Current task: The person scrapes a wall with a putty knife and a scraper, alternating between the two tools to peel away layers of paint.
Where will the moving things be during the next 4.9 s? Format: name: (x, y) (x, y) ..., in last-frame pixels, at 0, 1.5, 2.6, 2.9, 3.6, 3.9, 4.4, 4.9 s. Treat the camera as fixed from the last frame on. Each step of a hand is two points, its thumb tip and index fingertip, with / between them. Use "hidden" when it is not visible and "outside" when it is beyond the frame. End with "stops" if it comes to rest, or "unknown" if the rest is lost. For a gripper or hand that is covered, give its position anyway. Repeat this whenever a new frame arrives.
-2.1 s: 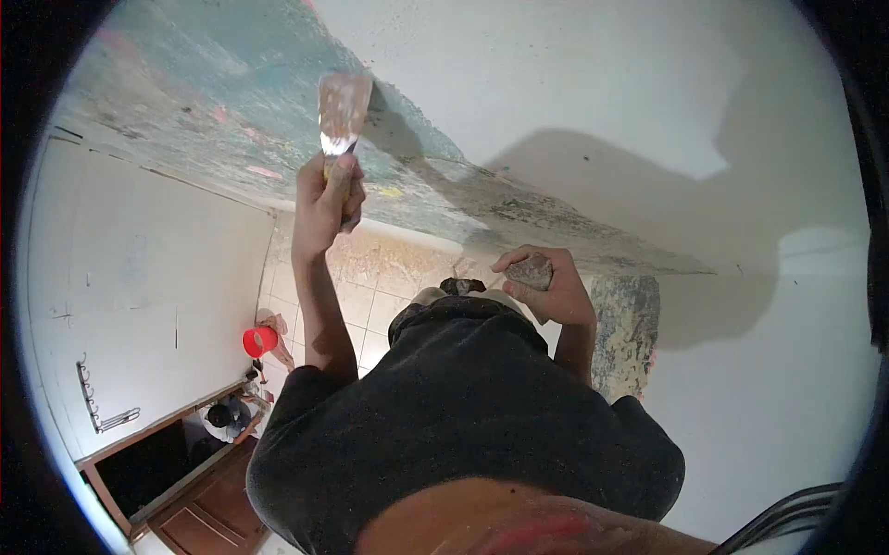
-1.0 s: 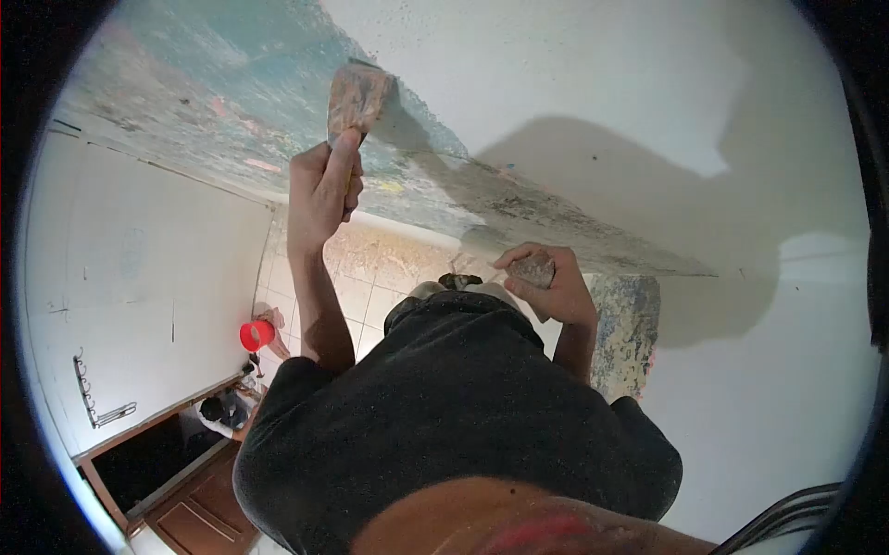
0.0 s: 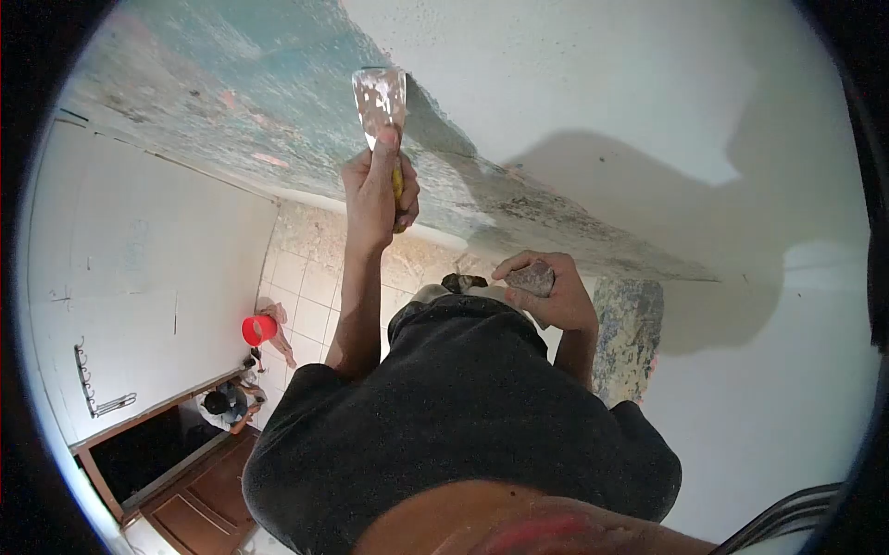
putty knife with yellow handle: (385, 128) (373, 105) (364, 102) (353, 111) (366, 101) (347, 89) (350, 99) (350, 90)
left hand: (383, 130)/(404, 178) (373, 116)/(395, 174) (369, 115)/(386, 168) (361, 109)/(380, 161) (371, 109)/(386, 164) (355, 100)/(371, 157) (354, 107)/(368, 164) (353, 98)/(373, 155)

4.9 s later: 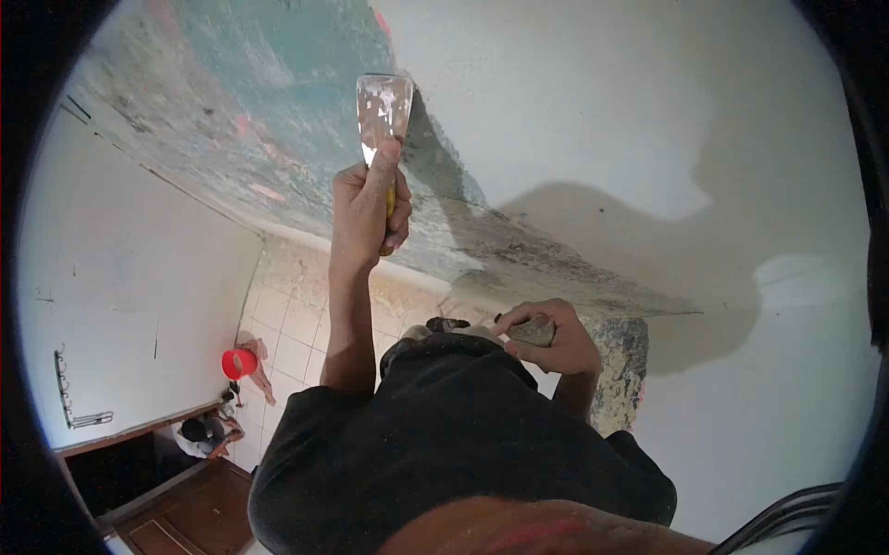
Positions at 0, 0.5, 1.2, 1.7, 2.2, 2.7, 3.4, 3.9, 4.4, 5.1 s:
putty knife with yellow handle: (383, 133) (377, 135) (367, 124) (365, 141) (375, 120) (385, 169) (413, 187) (399, 158) (394, 154) (383, 139)
small gray scraper: (531, 332) (529, 335) (549, 340) (553, 338) (549, 341) (563, 334) (549, 337) (554, 332) (546, 323) (555, 334)
left hand: (388, 142)/(399, 198) (380, 141)/(388, 199) (375, 132)/(378, 188) (379, 137)/(376, 196) (383, 121)/(387, 184) (392, 170)/(395, 219) (416, 187)/(421, 235) (409, 164)/(413, 216) (405, 163)/(411, 212) (384, 135)/(393, 190)
right hand: (512, 345)/(502, 330) (504, 351)/(497, 335) (526, 357)/(517, 341) (528, 352)/(521, 335) (528, 358)/(519, 344) (542, 351)/(535, 337) (531, 355)/(521, 340) (532, 348)/(524, 333) (527, 342)/(516, 328) (535, 349)/(525, 334)

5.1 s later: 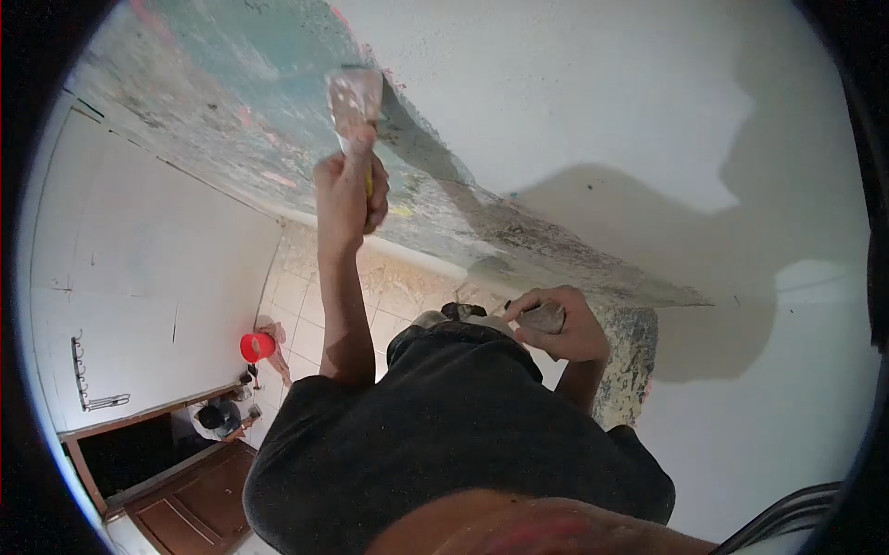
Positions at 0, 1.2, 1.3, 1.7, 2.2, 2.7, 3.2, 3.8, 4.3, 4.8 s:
putty knife with yellow handle: (357, 122) (337, 105) (336, 108) (349, 121) (354, 101) (351, 92) (371, 137) (387, 129) (375, 119) (357, 106)
small gray scraper: (542, 318) (525, 291) (521, 290) (521, 298) (533, 294) (525, 294) (538, 305) (539, 307) (535, 302) (529, 305)
left hand: (356, 118)/(370, 171) (346, 114)/(349, 168) (342, 118)/(344, 170) (353, 125)/(368, 173) (360, 114)/(377, 166) (355, 99)/(379, 150) (376, 139)/(394, 184) (389, 137)/(410, 186) (377, 124)/(399, 168) (356, 110)/(384, 153)
right hand: (519, 332)/(510, 317) (503, 311)/(494, 297) (499, 312)/(490, 298) (498, 317)/(487, 299) (508, 311)/(499, 296) (503, 313)/(492, 297) (516, 321)/(506, 305) (517, 325)/(508, 309) (511, 321)/(504, 304) (507, 323)/(498, 308)

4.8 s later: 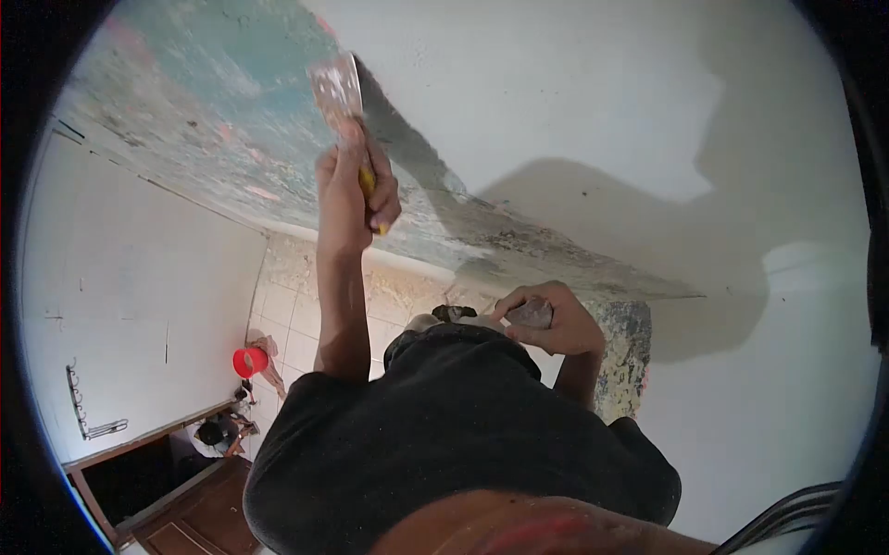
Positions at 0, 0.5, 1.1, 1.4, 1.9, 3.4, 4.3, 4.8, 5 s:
putty knife with yellow handle: (347, 122) (324, 124) (313, 126) (319, 131) (323, 136) (328, 124) (335, 123) (338, 128) (326, 113)
small gray scraper: (529, 314) (523, 309) (518, 305) (516, 312) (514, 314) (548, 280) (530, 270) (507, 285) (505, 284)
left hand: (346, 126)/(377, 170) (321, 127)/(348, 163) (317, 136)/(338, 176) (323, 133)/(341, 176) (327, 136)/(344, 183) (332, 135)/(359, 173) (342, 125)/(370, 169) (343, 132)/(371, 183) (334, 121)/(361, 171)
right hand: (509, 333)/(498, 318) (504, 331)/(494, 316) (499, 326)/(488, 310) (498, 333)/(485, 316) (494, 334)/(484, 317) (530, 304)/(518, 290) (513, 294)/(501, 280) (491, 310)/(480, 295) (487, 307)/(478, 295)

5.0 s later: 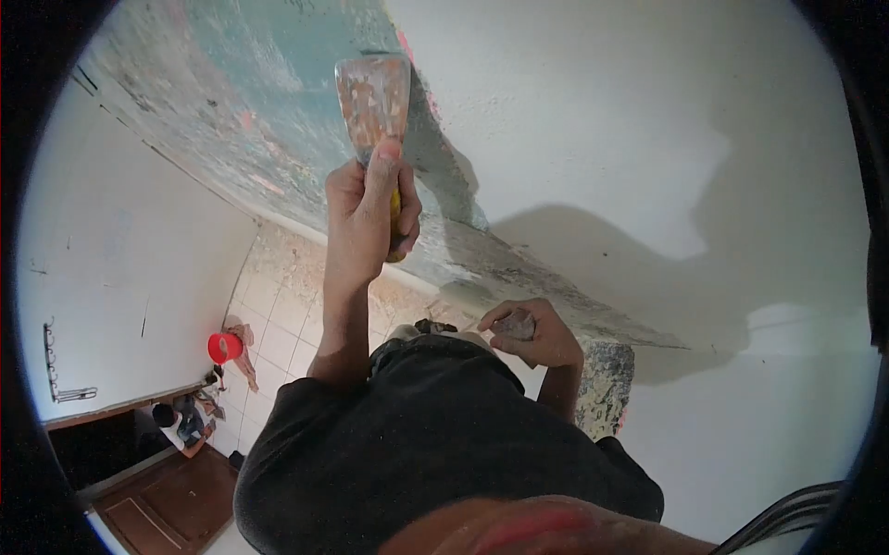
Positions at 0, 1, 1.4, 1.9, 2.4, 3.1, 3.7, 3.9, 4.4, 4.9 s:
putty knife with yellow handle: (378, 135) (380, 143) (382, 155) (388, 160) (377, 135) (400, 163) (380, 138) (394, 152) (387, 146) (394, 155)
small gray scraper: (514, 326) (510, 330) (513, 330) (518, 340) (516, 345) (520, 355) (512, 349) (511, 352) (511, 347) (512, 344)
left hand: (387, 147)/(404, 204) (384, 142)/(415, 202) (389, 151)/(412, 208) (397, 157)/(418, 214) (385, 130)/(416, 192) (408, 154)/(433, 215) (392, 140)/(421, 198) (404, 151)/(424, 208) (394, 142)/(415, 201) (404, 155)/(420, 211)
right hand: (495, 346)/(487, 332) (487, 350)/(481, 337) (494, 349)/(487, 334) (497, 356)/(490, 342) (493, 363)/(486, 348) (497, 372)/(490, 353) (488, 368)/(482, 350) stops

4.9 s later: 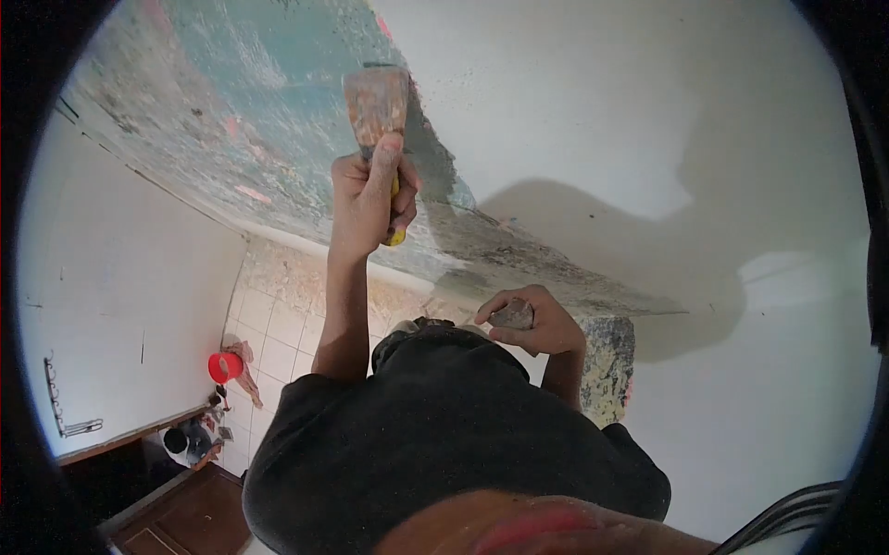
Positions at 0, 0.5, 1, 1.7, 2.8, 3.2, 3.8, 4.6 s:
putty knife with yellow handle: (379, 136) (395, 156) (395, 165) (396, 166) (382, 161) (386, 153) (388, 164) (381, 157)
small gray scraper: (511, 315) (514, 314) (519, 319) (519, 322) (515, 330) (515, 328) (513, 328) (511, 335)
left hand: (389, 134)/(408, 188) (405, 159)/(422, 207) (407, 165)/(422, 211) (407, 161)/(420, 208) (394, 157)/(401, 204) (397, 153)/(406, 203) (398, 160)/(406, 210) (393, 152)/(398, 201)
right hand: (492, 338)/(483, 324) (496, 336)/(486, 322) (499, 340)/(489, 326) (502, 344)/(490, 330) (496, 352)/(486, 338) (495, 348)/(486, 335) (496, 350)/(484, 337) (493, 358)/(483, 344)

